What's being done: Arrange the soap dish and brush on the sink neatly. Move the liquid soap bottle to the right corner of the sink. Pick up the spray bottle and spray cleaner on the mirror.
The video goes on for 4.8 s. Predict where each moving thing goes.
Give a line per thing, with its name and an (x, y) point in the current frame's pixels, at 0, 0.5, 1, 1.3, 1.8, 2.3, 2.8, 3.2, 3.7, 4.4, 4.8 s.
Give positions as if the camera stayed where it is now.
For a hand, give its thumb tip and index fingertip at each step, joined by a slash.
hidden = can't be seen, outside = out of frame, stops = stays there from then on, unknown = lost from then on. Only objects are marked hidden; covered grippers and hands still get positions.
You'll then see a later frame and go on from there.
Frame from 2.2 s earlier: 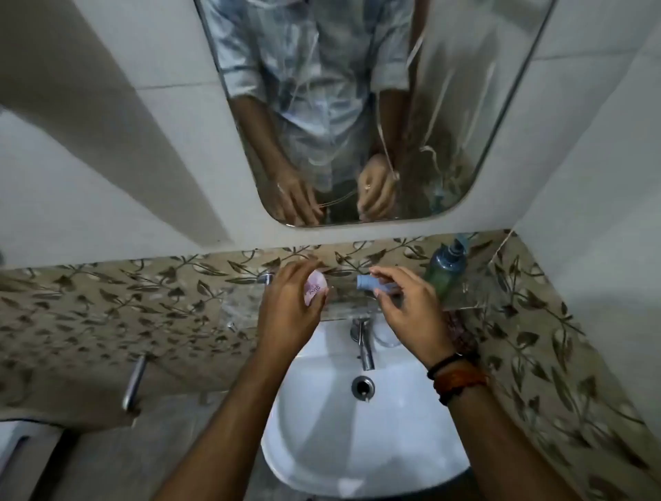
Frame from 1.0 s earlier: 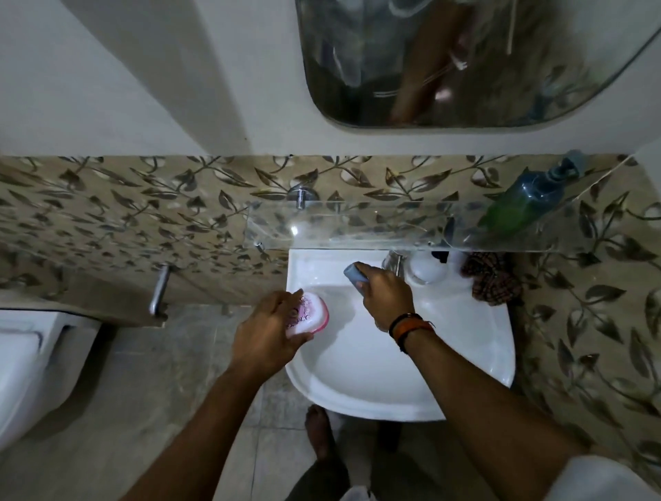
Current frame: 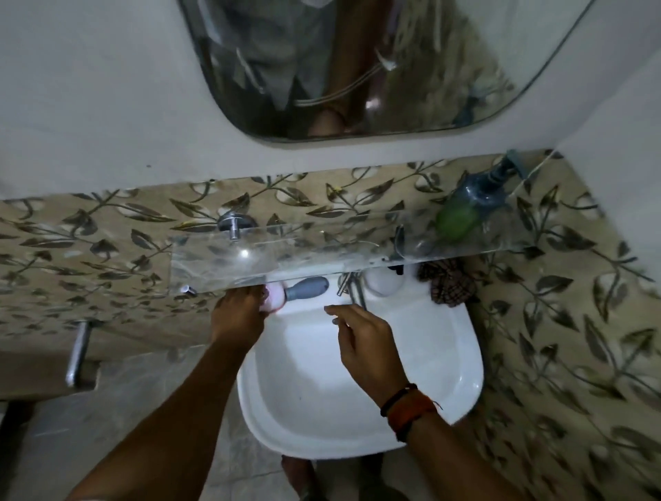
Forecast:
pink soap dish: (266, 297) (250, 296) (269, 298) stops
blue-green liquid soap pump bottle: (473, 202) (473, 202) (480, 232) (462, 295) (419, 274) stops
white spray bottle with black trigger: (384, 278) (384, 278) (384, 278) (384, 278) (384, 278) (384, 278) (384, 278) (386, 275) (386, 288) (438, 347) (516, 249)
pink checked cloth: (448, 281) (448, 281) (448, 281) (448, 281) (448, 281) (448, 281) (448, 281) (468, 278) (443, 269) (461, 275) hidden
left hand: (261, 321)/(258, 296) (292, 317)/(288, 286) (349, 329)/(352, 319) (359, 332)/(364, 323) (363, 333)/(367, 321) (373, 324)/(374, 311) (413, 288)/(393, 267) (388, 278)/(386, 279) (380, 301)/(391, 281) (442, 350)/(451, 294) outside/(572, 38)
right hand: (349, 320)/(329, 304) (463, 225)/(532, 207) (461, 232)/(507, 206) (440, 303)/(479, 276) (405, 287)/(425, 262) (410, 292)/(437, 257) (451, 316)/(455, 292) (468, 301)/(472, 279) (441, 279)/(445, 257) (450, 296)/(455, 270) (515, 229)/(512, 228)

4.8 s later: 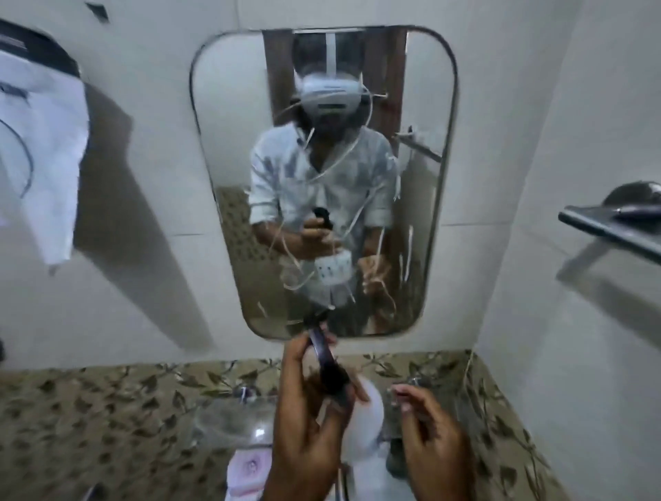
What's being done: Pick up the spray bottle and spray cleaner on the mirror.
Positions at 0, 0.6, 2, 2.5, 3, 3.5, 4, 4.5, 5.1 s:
white spray bottle with black trigger: (353, 408) (355, 358) (353, 380) (371, 265) (313, 262) (263, 320) (374, 331) (277, 346) (314, 416)
pink checked cloth: hidden hidden (444, 356) (476, 219) (449, 206) (406, 231) (478, 275) (412, 288) (440, 315)
left hand: (355, 372)/(330, 331) (356, 318)/(335, 268) (349, 333)/(329, 284) (381, 161)/(387, 137) (304, 167)/(318, 148) (256, 235)/(271, 229) (386, 255)/(387, 239) (266, 280)/(276, 268) (311, 357)/(315, 339)

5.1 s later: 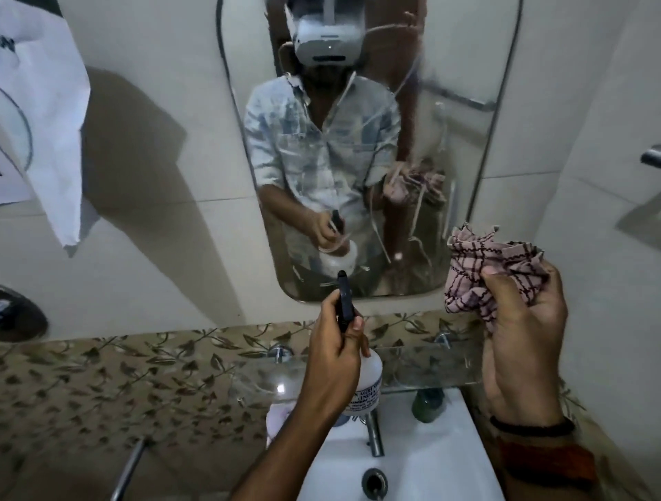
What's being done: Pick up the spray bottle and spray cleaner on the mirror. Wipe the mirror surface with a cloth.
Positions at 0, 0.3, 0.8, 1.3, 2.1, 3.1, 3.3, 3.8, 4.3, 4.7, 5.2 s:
white spray bottle with black trigger: (362, 372) (427, 335) (452, 356) (401, 386) (348, 404) (434, 436) (416, 430) (408, 401) (402, 399) (405, 408) (405, 408)
pink checked cloth: (491, 271) (535, 285) (539, 283) (500, 294) (437, 302) (542, 342) (518, 356) (508, 405) (491, 387) (472, 364) (426, 270)
left hand: (354, 317)/(356, 299) (425, 276)/(425, 256) (465, 290)/(452, 256) (400, 327)/(401, 312) (345, 357)/(346, 334) (433, 445)/(430, 406) (416, 442)/(414, 399) (405, 409)/(412, 404) (399, 404)/(403, 402) (395, 420)/(398, 409) (357, 281)/(361, 280)
right hand: (491, 268)/(512, 249) (535, 282)/(558, 265) (540, 281)/(558, 267) (500, 291)/(516, 277) (437, 298)/(451, 281) (545, 337)/(561, 321) (522, 353)/(536, 339) (509, 403)/(518, 386) (492, 387)/(502, 371) (475, 366)/(488, 347) (429, 273)/(436, 254)

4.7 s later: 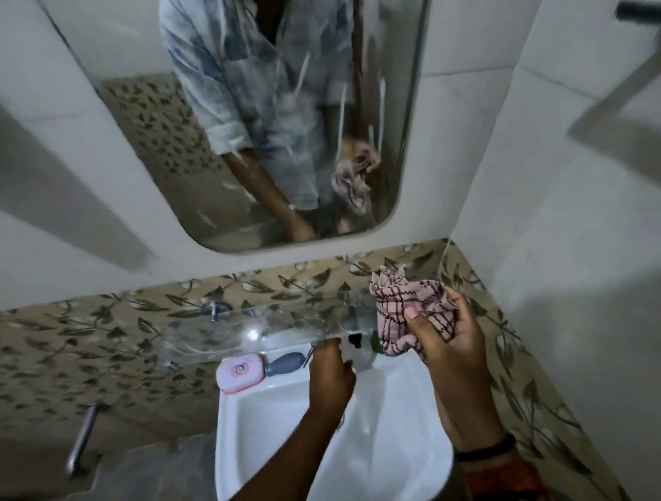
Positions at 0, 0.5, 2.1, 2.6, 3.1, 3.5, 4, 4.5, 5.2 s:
pink checked cloth: (409, 308) (348, 205) hidden (379, 161) outside outside (187, 217) outside (230, 177)
left hand: (343, 363)/(346, 352) (264, 224)/(270, 223) unknown
right hand: (412, 309)/(427, 287) (349, 209)/(361, 184) unknown

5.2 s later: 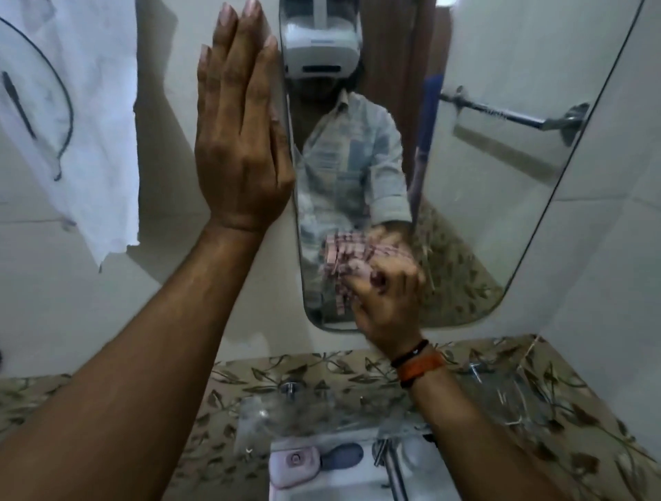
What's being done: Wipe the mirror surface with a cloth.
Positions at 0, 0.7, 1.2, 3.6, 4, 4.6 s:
pink checked cloth: (362, 264) (410, 26) (414, 111) (575, 8) (484, 174) (404, 319)
left hand: (258, 100)/(249, 43) (268, 97)/(258, 33) (259, 105)/(253, 41) (262, 122)/(254, 45) unknown
right hand: (356, 281)/(348, 266) (418, 55)/outside (411, 153)/(426, 103) (565, 47)/outside unknown

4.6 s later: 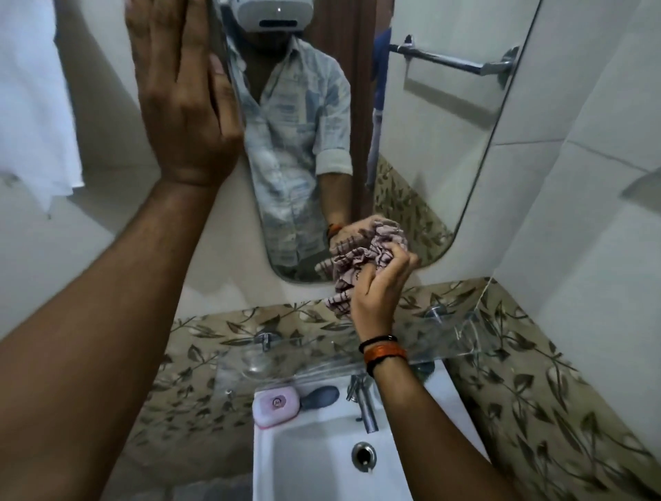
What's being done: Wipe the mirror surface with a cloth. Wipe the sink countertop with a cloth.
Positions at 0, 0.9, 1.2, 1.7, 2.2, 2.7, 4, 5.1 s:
pink checked cloth: (366, 263) (400, 320) (474, 300) (462, 315) (405, 328) (239, 367) (466, 320) (223, 376)
left hand: (201, 49)/outside (319, 348)/(333, 333) (375, 348)/(391, 331) (310, 362)/(307, 357) (214, 407)/(218, 400) (220, 391)/(222, 385) (218, 393)/(220, 389) (222, 397)/(227, 389)
right hand: (379, 266)/(389, 245) (413, 306)/(416, 290) (485, 305)/(481, 280) (473, 329)/(466, 306) (417, 349)/(407, 321) (257, 389)/(242, 364) (463, 328)/(457, 310) (259, 374)/(214, 378)

